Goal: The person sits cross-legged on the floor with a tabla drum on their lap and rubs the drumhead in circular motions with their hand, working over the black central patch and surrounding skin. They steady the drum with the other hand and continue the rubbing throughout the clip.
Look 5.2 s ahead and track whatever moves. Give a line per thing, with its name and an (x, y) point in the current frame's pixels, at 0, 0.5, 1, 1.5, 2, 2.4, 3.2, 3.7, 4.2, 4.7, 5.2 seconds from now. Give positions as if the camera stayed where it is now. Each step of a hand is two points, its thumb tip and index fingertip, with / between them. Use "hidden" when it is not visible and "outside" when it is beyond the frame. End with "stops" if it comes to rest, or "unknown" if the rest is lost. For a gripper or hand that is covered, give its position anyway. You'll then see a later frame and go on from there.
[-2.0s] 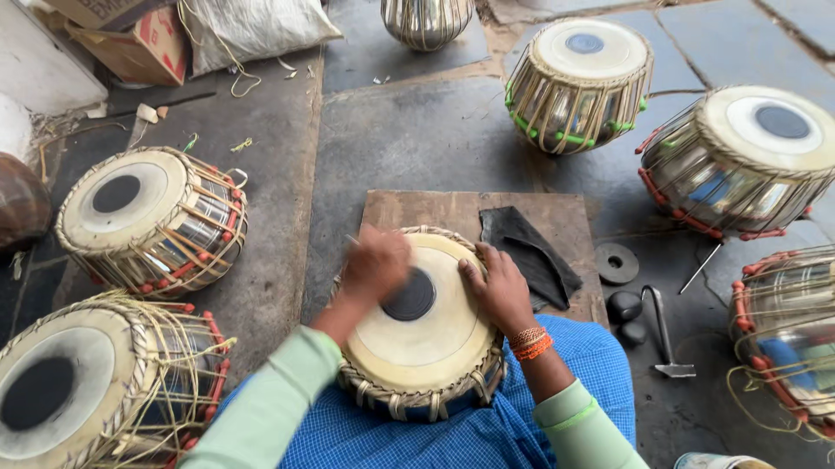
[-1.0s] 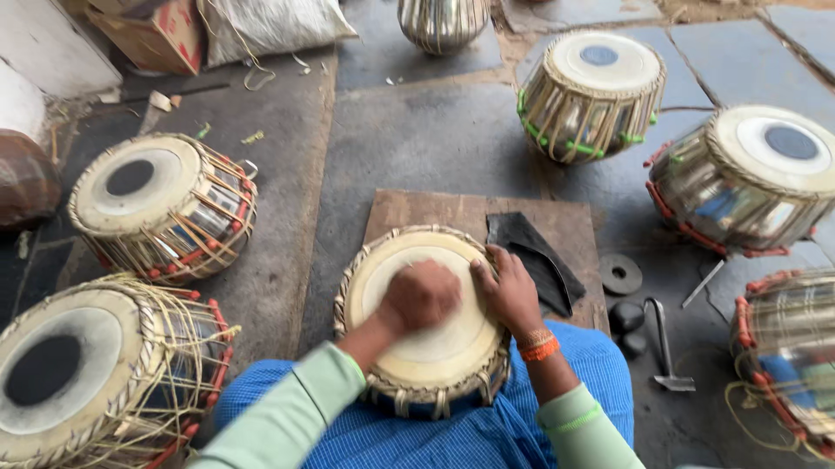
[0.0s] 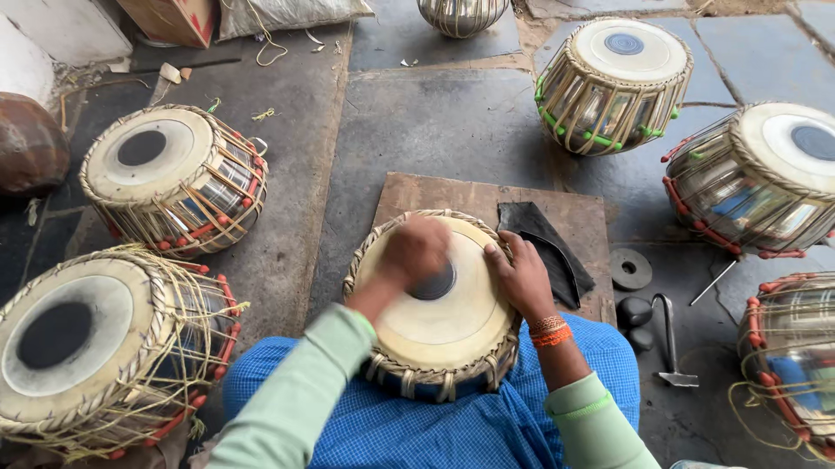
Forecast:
left hand: (443, 235)/(436, 239) (451, 255)/(443, 258) (447, 244)/(442, 245) (451, 244)/(446, 247) (469, 256)/(462, 256) (466, 247)/(460, 246) (444, 230)/(441, 231) (447, 235)/(444, 234) (475, 253)/(469, 252) (475, 250)/(465, 253) (449, 234)/(442, 198)
right hand: (490, 248)/(502, 234) (491, 249)/(502, 235) (492, 248)/(503, 234) (490, 248)/(501, 235) (491, 250)/(501, 235) (489, 249)/(499, 235) (489, 250)/(499, 237) (493, 251)/(505, 238) (492, 253)/(502, 240) (491, 253)/(500, 240) (435, 283)/(454, 268)

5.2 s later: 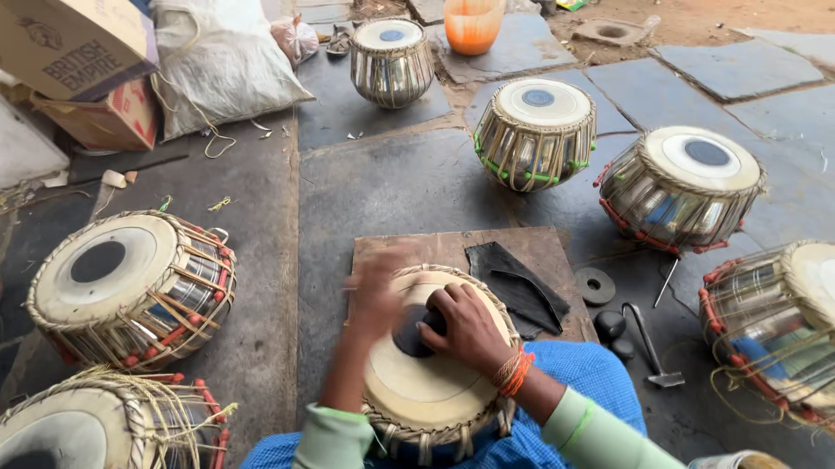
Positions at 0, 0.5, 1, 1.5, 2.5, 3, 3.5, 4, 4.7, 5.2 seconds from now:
blue-sided tabla drum with black patch: (431, 362) (453, 369) stops
small black polishing stone: (434, 320) hidden hidden hidden hidden hidden (440, 282) hidden hidden hidden
left hand: (427, 285)/(412, 253) (400, 299)/(395, 288) (390, 299)/(387, 288) (390, 308)/(380, 295) stops
right hand: (423, 337)/(437, 317) (434, 320)/(433, 308) (407, 343)/(416, 334) (404, 350)/(416, 342) (417, 318)/(428, 318) (425, 302)/(437, 302) (417, 324)/(430, 322) (413, 351)/(422, 348) (431, 304)/(441, 303) (425, 312)/(432, 311)

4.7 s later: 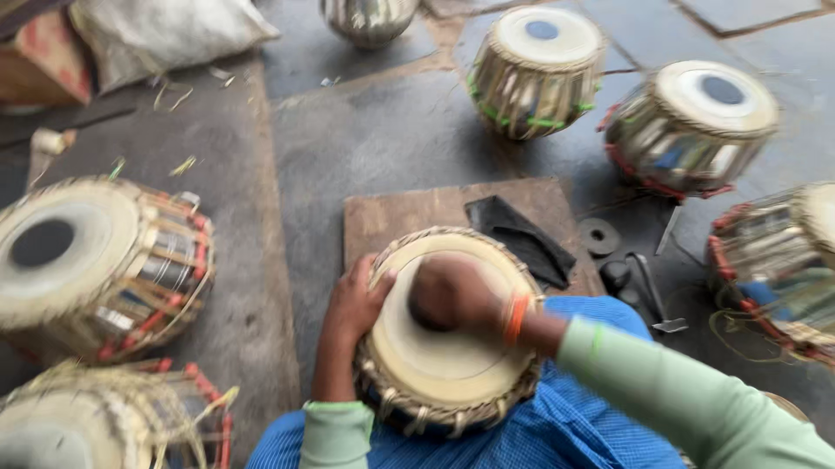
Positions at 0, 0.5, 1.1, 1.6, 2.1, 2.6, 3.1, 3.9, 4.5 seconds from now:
left hand: (392, 273)/(375, 255) (396, 272)/(380, 258) (392, 271)/(377, 257) (397, 269)/(379, 252) (395, 270)/(379, 255) (380, 260)/(381, 253) (379, 263)/(382, 258) (376, 262)/(376, 255) (371, 265)/(374, 257)
right hand: (432, 265)/(443, 264) (428, 274)/(435, 273) (418, 279)/(434, 275) (421, 290)/(438, 289) (412, 259)/(422, 259) (387, 287)/(394, 281) (395, 269)/(404, 268) (423, 267)/(440, 264) (424, 282)/(441, 284)

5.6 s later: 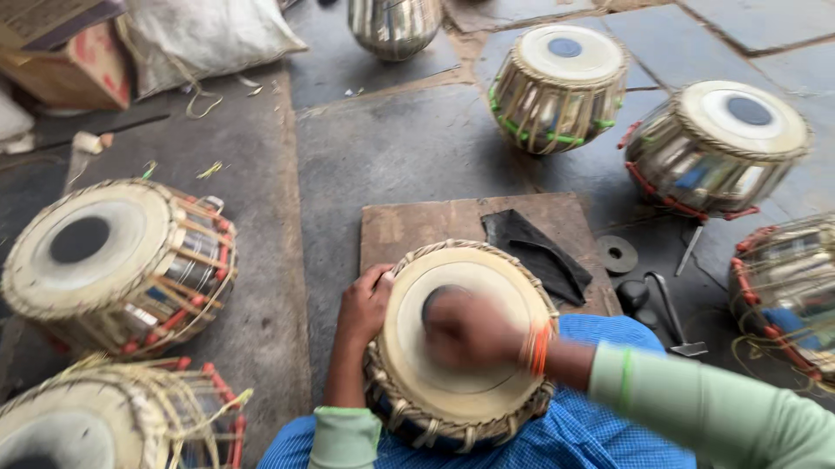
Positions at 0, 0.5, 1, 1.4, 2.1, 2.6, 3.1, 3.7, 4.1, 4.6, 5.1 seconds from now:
blue-sided tabla drum with black patch: (461, 344) (454, 342) (462, 344) (465, 342) (464, 341) (458, 344) (447, 336) (437, 339) (423, 334) (426, 338) (430, 336)
left hand: (389, 274)/(392, 265) (380, 274)/(383, 268) (390, 271)/(393, 266) (390, 272)/(392, 267) (390, 269)/(393, 264) (385, 272)/(387, 265) (435, 310)/(426, 302) (410, 262)/(407, 261) (408, 264)/(402, 275) (388, 248)/(384, 259) (444, 282)/(435, 289)
right hand: (444, 284)/(458, 283) (395, 265)/(402, 265) (389, 330)/(398, 319) (401, 321)/(402, 313) (427, 310)/(443, 304) (424, 368)/(434, 358) (456, 265)/(456, 234) (464, 275)/(479, 250) (451, 279)/(469, 253) (455, 274)/(470, 249) (464, 271)/(479, 246)

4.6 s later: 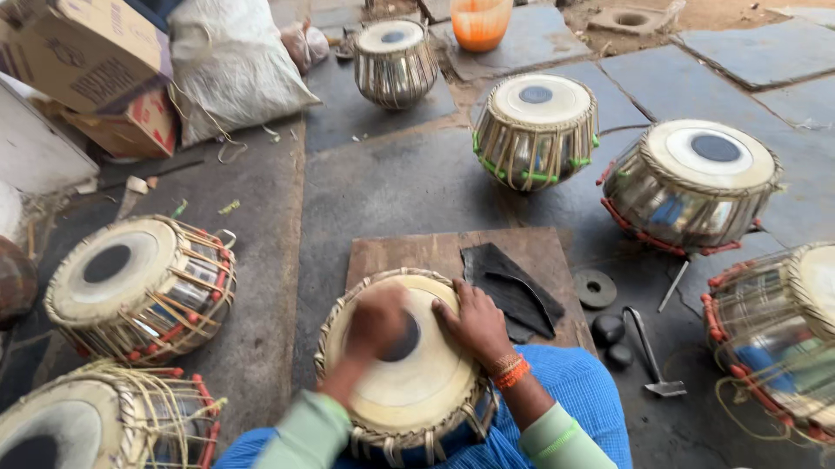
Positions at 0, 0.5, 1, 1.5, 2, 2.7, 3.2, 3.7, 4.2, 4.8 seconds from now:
left hand: (379, 278)/(376, 288) (421, 311)/(413, 317) (404, 292)/(398, 298) (421, 312)/(414, 314) (418, 312)/(412, 317) (424, 299)/(418, 304) (426, 298)/(420, 302) (403, 278)/(398, 289) (429, 297)/(421, 286) (437, 305)/(430, 303)
right hand: (437, 304)/(457, 280) (445, 302)/(463, 278) (448, 302)/(466, 277) (453, 302)/(471, 275) (454, 305)/(469, 279) (452, 310)/(467, 282) (453, 313)/(469, 284) (449, 313)/(466, 283) (447, 319)/(463, 281) (457, 317)/(465, 282)

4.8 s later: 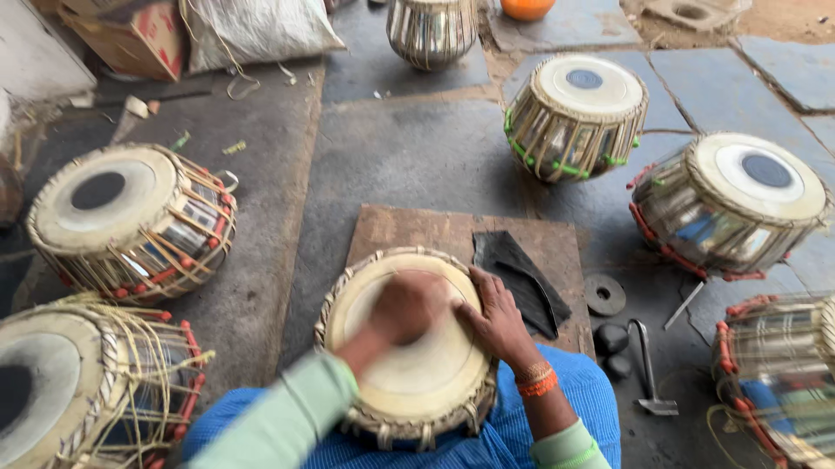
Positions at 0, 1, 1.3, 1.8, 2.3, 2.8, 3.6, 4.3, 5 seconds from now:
blue-sided tabla drum with black patch: (407, 347) (421, 345) (438, 351) (432, 353) stops
small black polishing stone: hidden (437, 306) hidden hidden hidden hidden hidden (433, 276) hidden
left hand: (441, 287)/(434, 284) (397, 274)/(396, 244) (408, 273)/(416, 254) (401, 272)/(409, 251) (396, 276)/(400, 256) (397, 275)/(401, 254) (394, 274)/(397, 251) stops
right hand: (458, 302)/(471, 267) (417, 321)/(438, 299) (412, 298)/(428, 292) (390, 348)/(410, 344) (402, 302)/(421, 296) (390, 343)/(408, 336) (414, 289)/(427, 291) (405, 296)/(424, 295) (407, 304)/(423, 302)

